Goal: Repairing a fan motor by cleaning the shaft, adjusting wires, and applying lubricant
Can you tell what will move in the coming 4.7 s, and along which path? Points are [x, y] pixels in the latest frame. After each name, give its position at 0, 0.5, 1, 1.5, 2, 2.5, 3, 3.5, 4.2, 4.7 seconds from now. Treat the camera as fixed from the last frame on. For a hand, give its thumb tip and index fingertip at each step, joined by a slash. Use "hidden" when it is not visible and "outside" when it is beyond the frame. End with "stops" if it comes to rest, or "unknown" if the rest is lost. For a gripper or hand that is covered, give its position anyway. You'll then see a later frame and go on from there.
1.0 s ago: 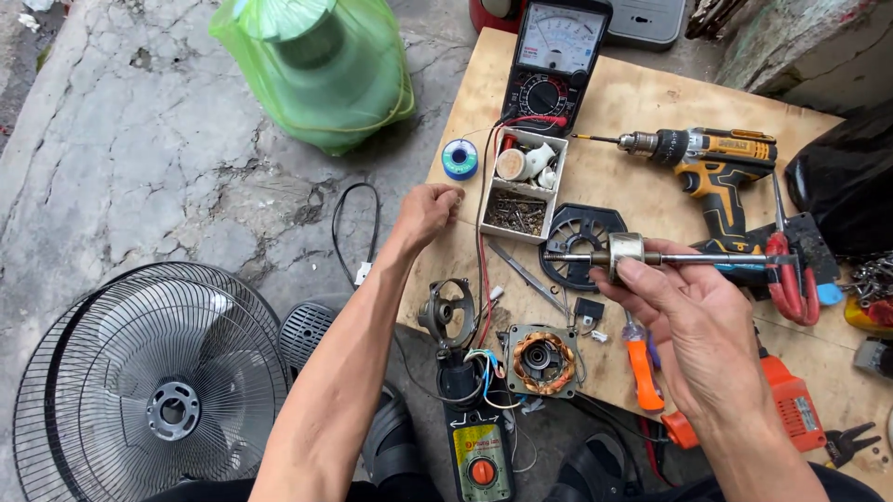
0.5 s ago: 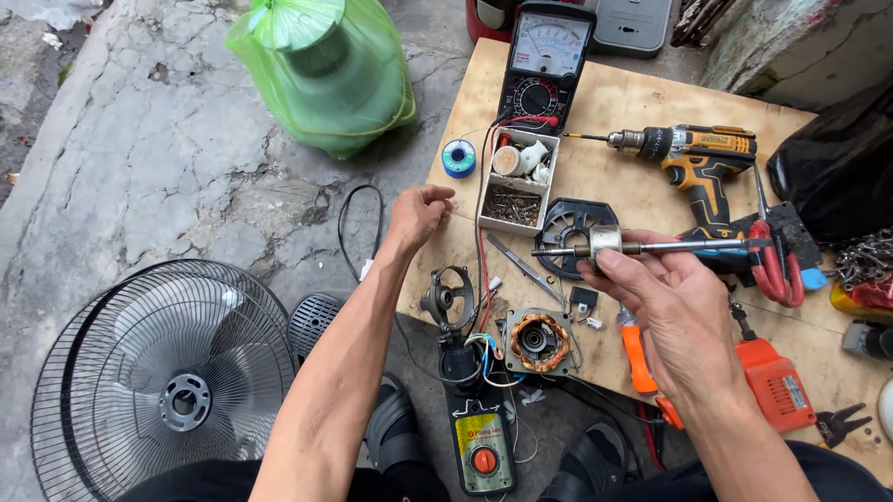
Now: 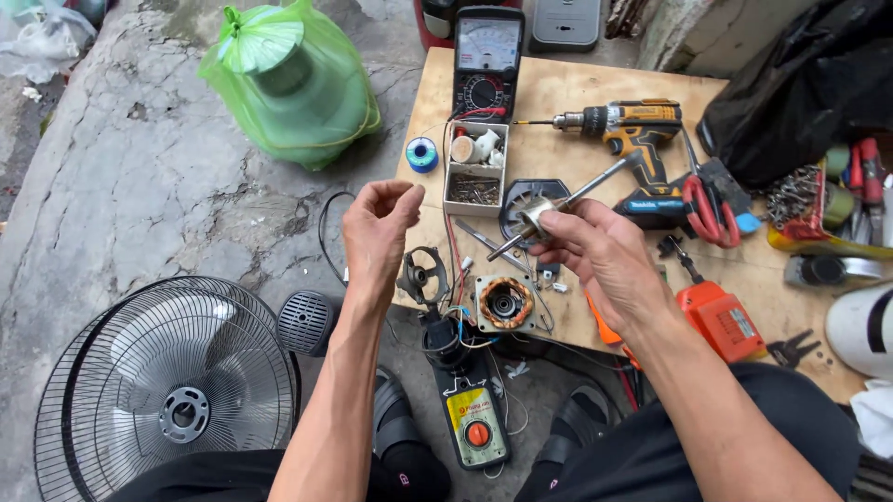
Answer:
metal motor rotor with shaft: [544, 218] [540, 279] [570, 297] [645, 304] [616, 272] [806, 216] [872, 184] [810, 191] [535, 248] [419, 231]
clear plastic oil bottle with white cap: hidden outside outside outside outside outside outside outside [573, 185] [427, 184]
left hand: [424, 189]/[410, 185] [536, 289]/[521, 273] [552, 292]/[556, 294] [639, 274]/[642, 268] [622, 258]/[609, 259] [854, 195]/[793, 218] outside/[868, 198] [837, 168]/[798, 198] [554, 252]/[540, 207] [406, 224]/[425, 203]
right hand: [537, 218]/[543, 207] [512, 304]/[535, 242] [583, 333]/[596, 250] [721, 360]/[738, 315] [715, 333]/[749, 258] outside outside outside [535, 194]/[563, 169] [455, 119]/[407, 176]

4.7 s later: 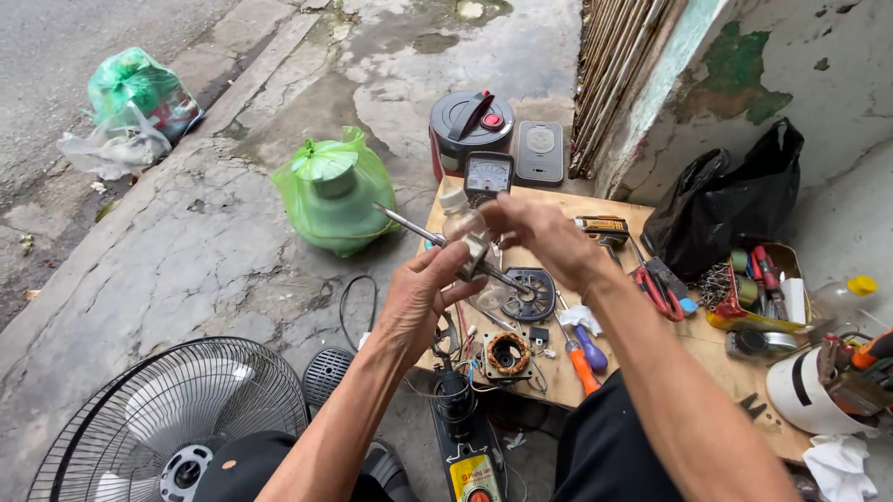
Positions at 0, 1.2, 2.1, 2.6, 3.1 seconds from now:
metal motor rotor with shaft: [470, 255] [409, 261] [425, 298] stops
clear plastic oil bottle with white cap: [469, 237] [600, 254] [591, 253] [584, 253] [570, 253]
left hand: [467, 245]/[472, 243] [406, 253]/[406, 257] [424, 298]/[424, 285] stops
right hand: [498, 191]/[461, 227] [639, 234]/[597, 249] [589, 247]/[602, 246] [580, 246]/[598, 246] [559, 248]/[591, 242]

